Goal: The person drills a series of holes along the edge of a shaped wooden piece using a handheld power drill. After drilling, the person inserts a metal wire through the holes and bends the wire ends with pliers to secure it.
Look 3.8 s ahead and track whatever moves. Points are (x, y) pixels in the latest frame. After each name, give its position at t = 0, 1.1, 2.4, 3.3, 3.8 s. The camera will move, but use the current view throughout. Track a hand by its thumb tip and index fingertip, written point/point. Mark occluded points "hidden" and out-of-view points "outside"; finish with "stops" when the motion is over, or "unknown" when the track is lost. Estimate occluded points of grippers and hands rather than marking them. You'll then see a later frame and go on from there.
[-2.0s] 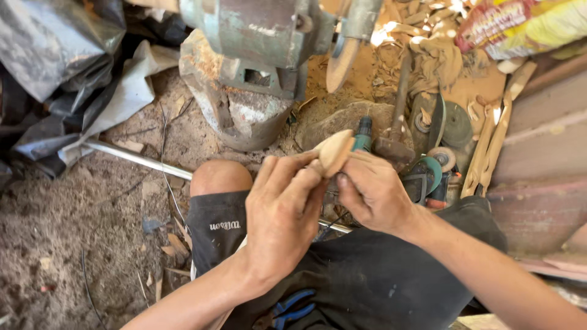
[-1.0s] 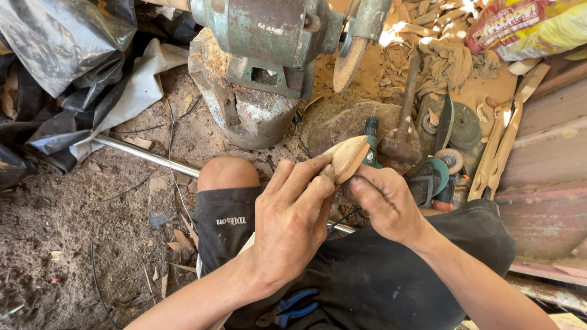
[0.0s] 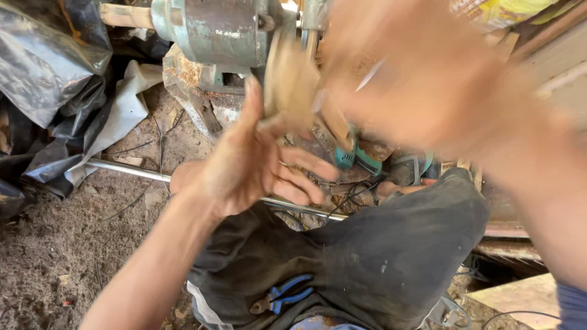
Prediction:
shaped wooden piece: (298, 87) (331, 129) (318, 130) (315, 139) (280, 128)
blue-handled pliers: (283, 295) (338, 251) (353, 193) (343, 225) (344, 156)
short metal wire: (370, 75) (314, 183) (332, 165) hidden hidden
left hand: (246, 81)/(316, 122) (316, 144)/(332, 144) (307, 142)/(325, 147) (307, 165)/(309, 155) (272, 145)/(269, 125)
right hand: (317, 130)/(307, 112) (342, 245)/(328, 240) (351, 210)/(364, 197) (342, 245)/(352, 231) (344, 167)/(354, 163)

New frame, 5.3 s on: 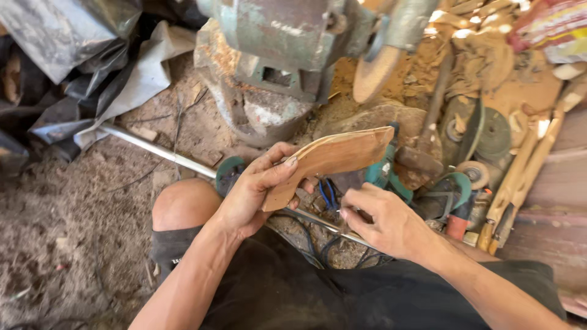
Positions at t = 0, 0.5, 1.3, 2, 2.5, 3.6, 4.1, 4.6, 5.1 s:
shaped wooden piece: (326, 158) (372, 160) (390, 158) (380, 150) (366, 163) (371, 160) (372, 172) stops
short metal wire: (339, 212) (365, 185) (359, 174) (366, 185) (357, 182) (357, 188) (360, 193) (360, 194) (355, 194)
left hand: (292, 160)/(304, 156) (323, 173)/(329, 164) (341, 185)/(346, 176) (351, 185)/(357, 172) (336, 175)/(351, 164) (345, 187)/(356, 169) (340, 187)/(356, 173) stops
right hand: (347, 218)/(350, 212) (372, 183)/(376, 178) (361, 181)/(366, 174) (383, 185)/(370, 192) (362, 199)/(359, 184) (357, 194)/(354, 213) (386, 205)/(372, 196) (383, 204)/(367, 195) (373, 207)/(355, 197)

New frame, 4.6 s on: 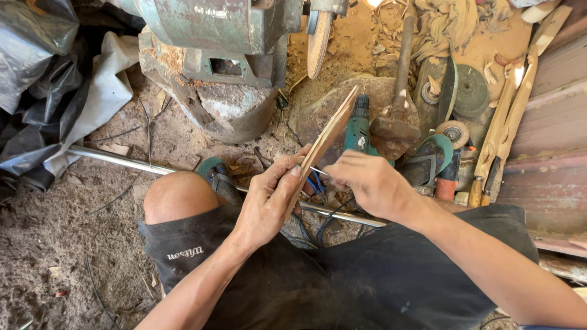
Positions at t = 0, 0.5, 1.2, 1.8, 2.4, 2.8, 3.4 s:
shaped wooden piece: (325, 143) (326, 143) (324, 147) (337, 125) (340, 127) (350, 124) (326, 98)
short metal wire: (320, 171) (317, 173) (315, 177) (332, 187) (335, 189) (336, 193) hidden
left hand: (296, 171)/(311, 152) (294, 172)/(309, 154) (295, 175)/(310, 160) (313, 198)/(317, 188) (315, 197)/(319, 189) (319, 201)/(322, 188) (329, 146)/(308, 92)
right hand: (344, 178)/(326, 172) (337, 183)/(318, 176) (338, 183)/(321, 178) (353, 194)/(341, 185) (341, 203)/(327, 205) (352, 200)/(342, 188) (336, 176)/(327, 168)

